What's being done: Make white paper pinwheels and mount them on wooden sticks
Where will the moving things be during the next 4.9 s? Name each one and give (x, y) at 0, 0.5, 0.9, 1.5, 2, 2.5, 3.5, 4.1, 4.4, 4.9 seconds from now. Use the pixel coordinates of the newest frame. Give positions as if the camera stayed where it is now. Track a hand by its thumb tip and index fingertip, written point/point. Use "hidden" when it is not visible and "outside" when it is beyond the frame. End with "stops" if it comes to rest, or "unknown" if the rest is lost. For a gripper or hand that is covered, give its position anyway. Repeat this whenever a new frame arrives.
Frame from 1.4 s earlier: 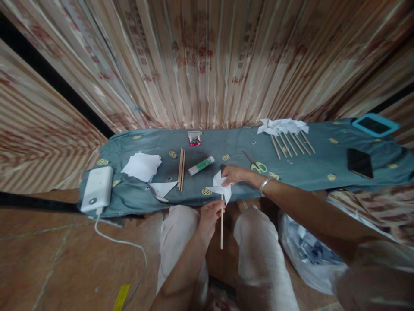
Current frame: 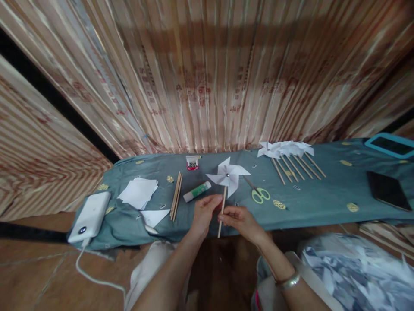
white paper pinwheel: (228, 175) (226, 177) (238, 185) (237, 181) (235, 181) (238, 183) (237, 182) (236, 181) stops
small metal thumbtack: (228, 175) (226, 177) (238, 185) (237, 181) (235, 181) (238, 183) (237, 182) (236, 181) stops
left hand: (224, 197)/(224, 198) (226, 207)/(223, 205) (229, 212)/(226, 210) (230, 208)/(227, 206) stops
right hand: (217, 218)/(221, 223) (223, 216)/(223, 215) (251, 186)/(250, 186) (245, 191)/(245, 195) (259, 181)/(254, 189) (254, 183)/(253, 185) (242, 191)/(242, 191) (241, 191)/(239, 197) (240, 193)/(238, 200) (257, 186)/(254, 196)

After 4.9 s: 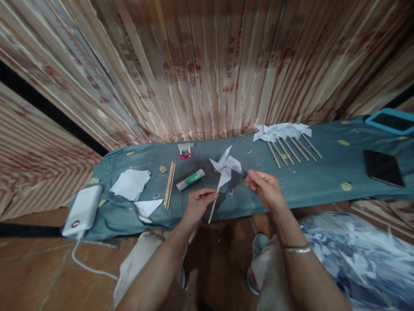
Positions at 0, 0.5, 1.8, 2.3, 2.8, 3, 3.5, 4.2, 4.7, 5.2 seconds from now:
white paper pinwheel: (225, 166) (230, 170) (225, 167) (228, 175) (224, 179) (222, 181) (215, 179) (226, 189) (222, 184) (218, 181)
wooden stick: (215, 198) (218, 202) (216, 199) (215, 209) (212, 216) (210, 218) (204, 217) (208, 222) (207, 218) (206, 215)
small metal thumbtack: (225, 166) (230, 170) (225, 167) (228, 175) (224, 179) (223, 181) (215, 179) (226, 189) (222, 184) (218, 181)
left hand: (221, 194)/(217, 192) (224, 199)/(221, 196) (221, 196)/(218, 194) (222, 205)/(220, 202) (219, 211)/(216, 208) (217, 214)/(214, 211) (210, 213)/(209, 210) (214, 219)/(213, 217) (213, 216)/(212, 213) (211, 213)/(210, 211)
right hand: (247, 171)/(245, 181) (244, 171)/(243, 173) (231, 180)/(231, 189) (240, 176)/(239, 175) (228, 188)/(229, 188) (223, 191)/(224, 191) (227, 189)/(227, 196) (232, 184)/(233, 183) (225, 187)/(229, 188) (220, 188)/(224, 191)

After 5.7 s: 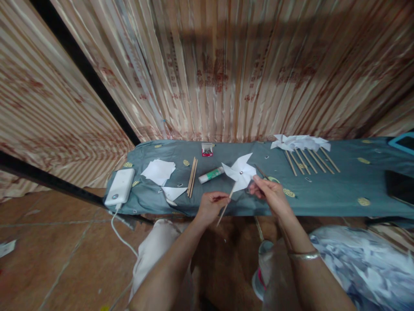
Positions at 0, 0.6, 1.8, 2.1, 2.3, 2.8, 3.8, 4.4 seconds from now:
white paper pinwheel: (241, 173) (247, 179) (240, 171) (240, 172) (239, 171) (239, 172) (244, 178) (235, 182)
wooden stick: (228, 202) (230, 207) (228, 201) (228, 202) (228, 202) (227, 201) (228, 204) (221, 210)
small metal thumbtack: (241, 173) (248, 179) (240, 171) (240, 172) (239, 171) (239, 172) (245, 177) (235, 182)
left hand: (232, 200)/(230, 198) (237, 204)/(234, 203) (233, 199)/(231, 197) (234, 199)/(231, 197) (234, 199)/(231, 198) (232, 199)/(229, 197) (232, 203)/(231, 202) (236, 191)/(232, 190)
right hand: (254, 176)/(251, 187) (259, 174)/(258, 175) (247, 180)/(247, 181) (245, 181)/(245, 182) (243, 182)/(244, 183) (248, 190)/(244, 180) (254, 177)/(252, 179) (244, 182)/(243, 184)

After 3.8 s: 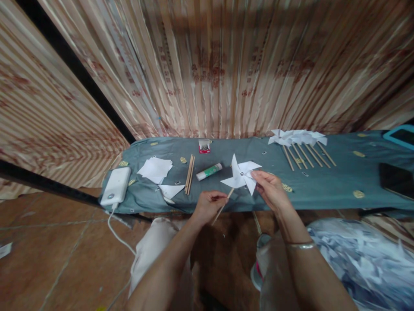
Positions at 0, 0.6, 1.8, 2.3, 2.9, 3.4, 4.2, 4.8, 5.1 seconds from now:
white paper pinwheel: (241, 175) (232, 179) (230, 176) (231, 175) (230, 177) (243, 170) (233, 172) stops
wooden stick: (226, 201) (218, 207) (219, 194) hidden hidden (222, 173) hidden hidden hidden
small metal thumbtack: (242, 174) (232, 179) (230, 176) (232, 175) (238, 172) (243, 169) (232, 172) stops
left hand: (230, 200)/(228, 199) (233, 187)/(229, 187) (225, 188)/(226, 192) (226, 186)/(229, 189) (223, 188)/(228, 191) (220, 176)/(223, 169) (234, 174)/(233, 174) (232, 171)/(230, 171) (233, 170)/(231, 170)
right hand: (251, 173)/(249, 175) (241, 178)/(240, 181) (230, 177)/(231, 178) (232, 173)/(232, 169) (232, 173)/(231, 176) (244, 168)/(243, 169) (232, 171)/(229, 168) (239, 166)/(241, 164) (242, 167)/(242, 167)

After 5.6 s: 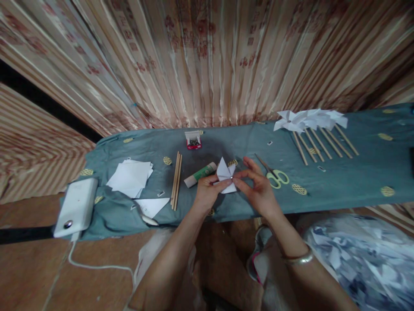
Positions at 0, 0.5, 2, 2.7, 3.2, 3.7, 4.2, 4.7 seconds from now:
white paper pinwheel: (227, 177) (228, 179) (233, 179) (234, 182) (235, 184) (237, 184) (223, 173) (223, 175)
small metal thumbtack: (232, 179) (233, 181) hidden hidden hidden hidden (245, 183) hidden
left hand: (234, 181)/(231, 178) (235, 185)/(232, 181) (234, 183)/(232, 178) (234, 186)/(231, 183) (236, 187)/(233, 185) (237, 186)/(233, 185) (225, 177)/(221, 175) (224, 177)/(220, 176)
right hand: (233, 179)/(235, 180) (234, 180)/(235, 184) (245, 180)/(242, 180) (240, 186)/(242, 183) (238, 186)/(241, 184) (238, 185)/(242, 183) (260, 173)/(259, 174) (250, 182)/(244, 182)

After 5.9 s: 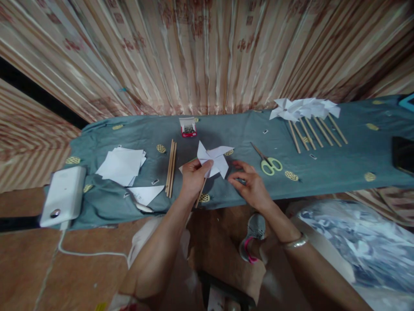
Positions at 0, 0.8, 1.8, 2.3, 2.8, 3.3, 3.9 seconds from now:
white paper pinwheel: (213, 159) (218, 161) (223, 165) (231, 177) stops
left hand: (215, 161)/(213, 161) (219, 163)/(217, 164) (223, 167)/(222, 168) (236, 180)/(232, 181) stops
right hand: (230, 179)/(228, 182) (239, 178)/(238, 178) (241, 179)/(240, 181) (236, 182)/(235, 182) stops

